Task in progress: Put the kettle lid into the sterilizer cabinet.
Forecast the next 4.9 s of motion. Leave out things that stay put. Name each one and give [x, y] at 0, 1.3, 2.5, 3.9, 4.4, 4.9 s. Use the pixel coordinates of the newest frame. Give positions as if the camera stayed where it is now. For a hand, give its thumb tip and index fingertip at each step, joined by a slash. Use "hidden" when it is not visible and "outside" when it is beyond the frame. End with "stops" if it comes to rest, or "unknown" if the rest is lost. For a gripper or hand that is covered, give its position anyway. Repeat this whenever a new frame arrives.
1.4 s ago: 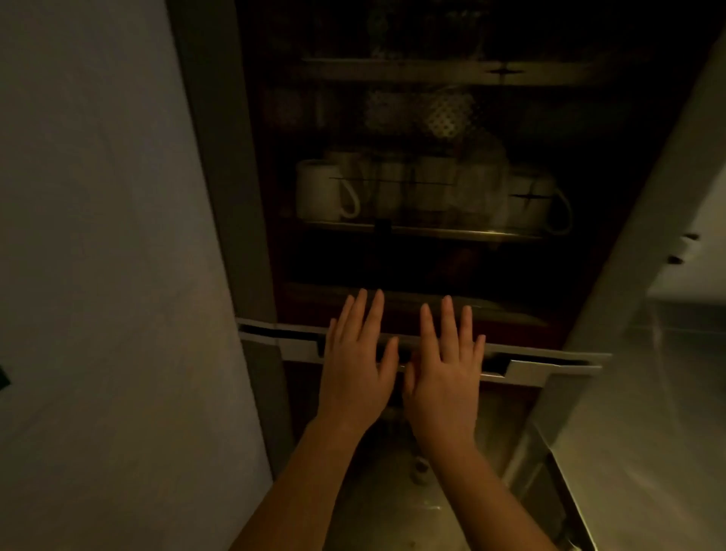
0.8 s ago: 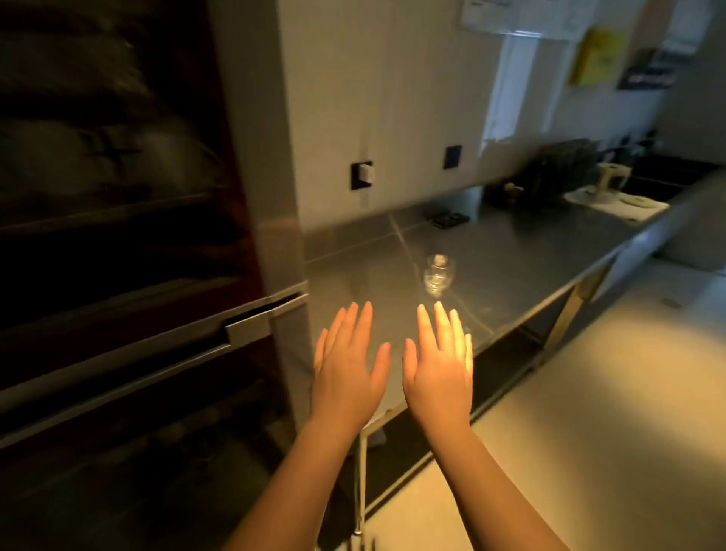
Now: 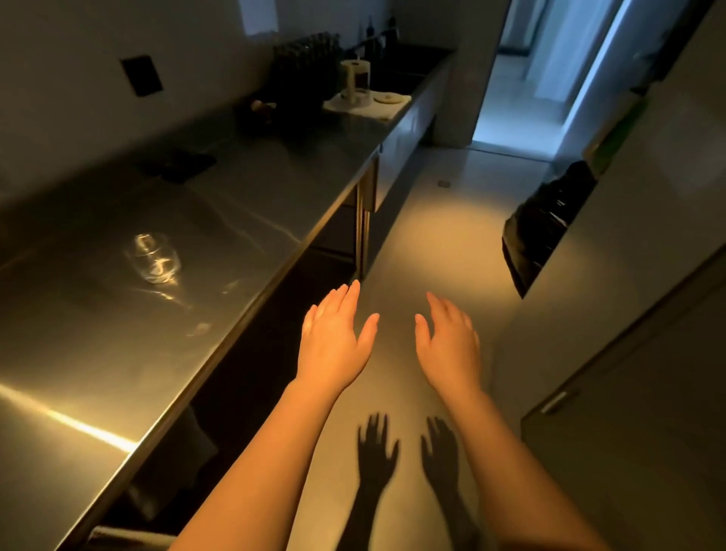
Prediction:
glass kettle with cream handle: [355, 82] [355, 82] [355, 82] [353, 74] [356, 73] [372, 76]
left hand: [374, 311]/[353, 275] [424, 146]/[412, 135] [396, 80]/[384, 75] [355, 70]/[341, 63] [357, 73]/[348, 65] [376, 81]/[376, 78]
right hand: [421, 315]/[431, 292] [449, 148]/[456, 145] [408, 80]/[406, 77] [365, 63]/[355, 55] [371, 64]/[362, 51] [391, 77]/[382, 53]

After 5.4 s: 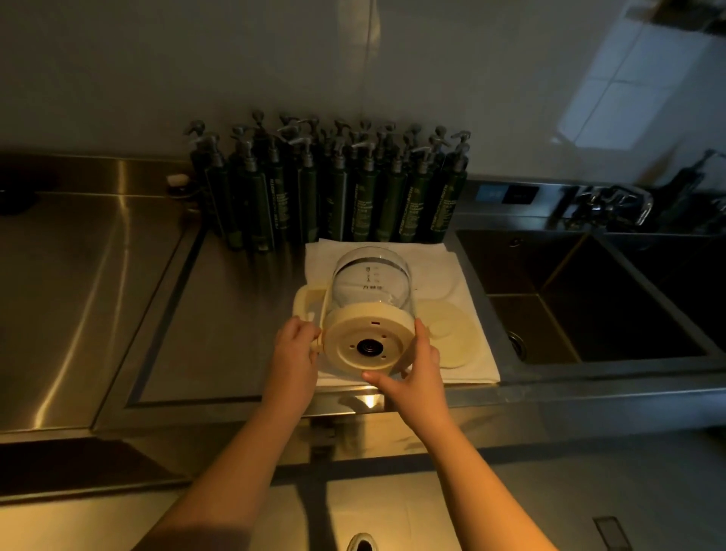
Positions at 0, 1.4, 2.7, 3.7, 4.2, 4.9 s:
glass kettle with cream handle: [369, 312] [361, 270] [359, 285] [354, 286] [339, 299] [360, 305]
round cream kettle lid: [445, 334] [445, 334] [445, 334] [413, 234] [354, 262] [364, 265]
left hand: [320, 347]/[326, 335] [357, 289]/[316, 232] [368, 327]/[311, 268] [362, 329]/[308, 273] [366, 325]/[313, 278] [373, 327]/[323, 281]
right hand: [360, 375]/[415, 315] [368, 281]/[390, 248] [411, 322]/[425, 291] [406, 238]/[407, 219] [342, 260]/[341, 247] [339, 311]/[411, 269]

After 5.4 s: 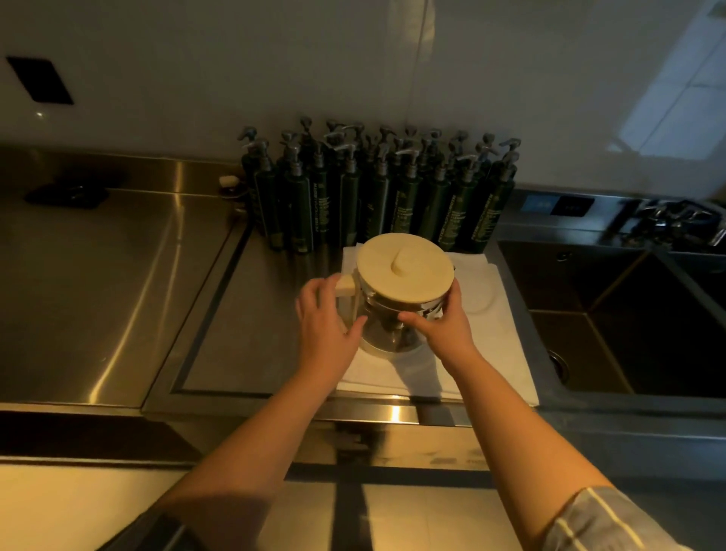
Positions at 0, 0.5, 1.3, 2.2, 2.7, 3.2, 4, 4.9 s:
glass kettle with cream handle: [395, 314] [396, 310] [225, 291] outside outside outside outside outside
round cream kettle lid: [404, 267] [408, 265] [198, 227] outside outside outside outside outside
left hand: [364, 316]/[339, 271] [368, 299]/[351, 280] [172, 284]/[139, 279] outside outside outside outside outside
right hand: [398, 316]/[443, 268] [402, 313]/[446, 261] [223, 284]/[241, 206] outside outside outside outside outside

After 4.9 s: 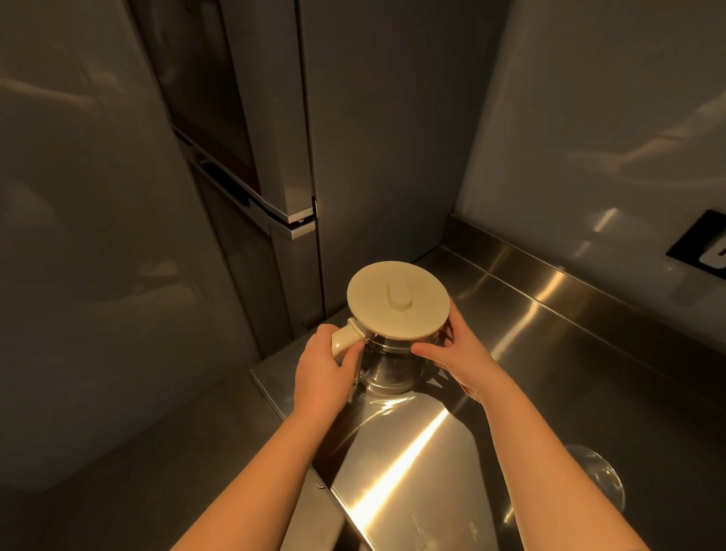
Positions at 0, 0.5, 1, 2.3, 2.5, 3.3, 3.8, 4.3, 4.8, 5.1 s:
steel-framed glass sterilizer cabinet door: [250, 267] [250, 267] [250, 267] [250, 267] [250, 267] [207, 284] [152, 303] [112, 330] [91, 343] [92, 338]
left hand: [360, 341]/[347, 338] [352, 329]/[323, 306] [254, 311]/[224, 285] [162, 186]/[180, 175] [196, 178]/[211, 169] [183, 194]/[185, 191] [111, 210]/[124, 191] [70, 223]/[97, 213] [52, 236]/[74, 235] [57, 242]/[104, 208]
right hand: [408, 351]/[432, 291] [430, 334]/[467, 279] [288, 309]/[293, 268] [187, 203]/[201, 182] [207, 196]/[219, 177] [194, 206]/[190, 198] [146, 218]/[153, 208] [102, 219]/[122, 203] [95, 213]/[113, 219] [101, 221]/[128, 209]

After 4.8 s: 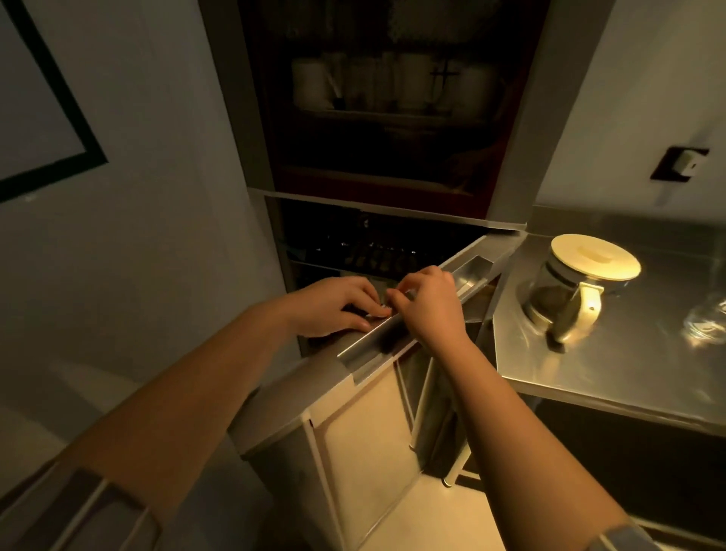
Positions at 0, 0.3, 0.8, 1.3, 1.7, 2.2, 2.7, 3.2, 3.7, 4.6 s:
glass kettle with cream handle: [571, 295] [571, 295] [571, 295] [571, 295] [571, 295] [571, 295] [571, 295] [568, 291] [587, 306] [579, 297]
round cream kettle lid: [594, 256] [594, 256] [594, 256] [594, 256] [594, 256] [594, 256] [594, 256] [589, 256] [609, 274] [614, 289]
steel-framed glass sterilizer cabinet door: [369, 437] [362, 438] [418, 467] [465, 520] [462, 514] [452, 460] [490, 425] stops
left hand: [371, 327]/[391, 314] [380, 330]/[403, 276] [428, 368]/[460, 292] [512, 400]/[518, 316] [506, 396]/[508, 308] [483, 353]/[508, 305] [570, 276]/[582, 247] [587, 277]/[582, 264] [609, 302]/[614, 287] [588, 303]/[590, 272]
right hand: [389, 286]/[393, 286] [393, 292]/[408, 269] [433, 310]/[452, 294] [491, 341]/[495, 323] [487, 340]/[487, 324] [488, 336]/[490, 311] [580, 294]/[606, 284] [573, 299]/[594, 294] [600, 326]/[621, 316] [596, 294]/[665, 283]

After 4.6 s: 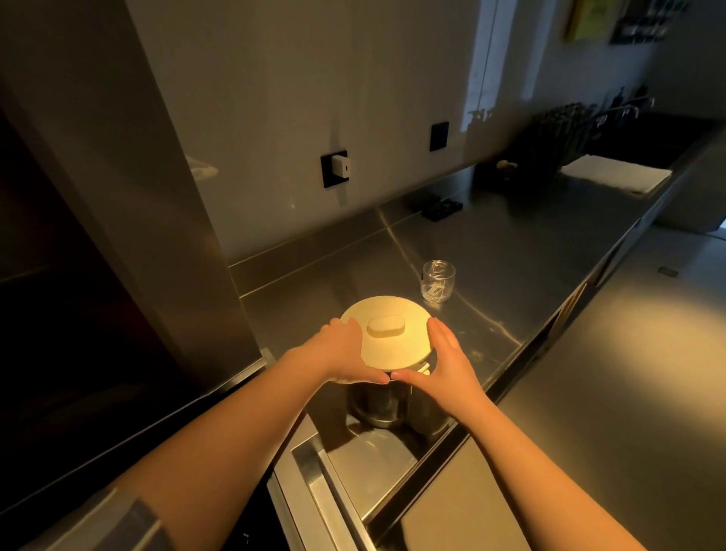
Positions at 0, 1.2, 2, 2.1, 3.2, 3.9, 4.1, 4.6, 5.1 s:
round cream kettle lid: [387, 331] [334, 345] outside outside [165, 507] [175, 480] [170, 470] [160, 467] [160, 467]
left hand: [386, 379]/[359, 331] [339, 433]/[265, 322] outside outside [173, 547]/[152, 507] [197, 537]/[185, 500] [202, 532]/[191, 495] [191, 513]/[190, 477] [178, 525]/[172, 486]
right hand: [387, 367]/[422, 311] [343, 449]/[405, 307] outside outside [185, 549]/[190, 490] [200, 502]/[217, 465] [200, 495]/[218, 458] [207, 495]/[207, 483] [201, 514]/[205, 472]

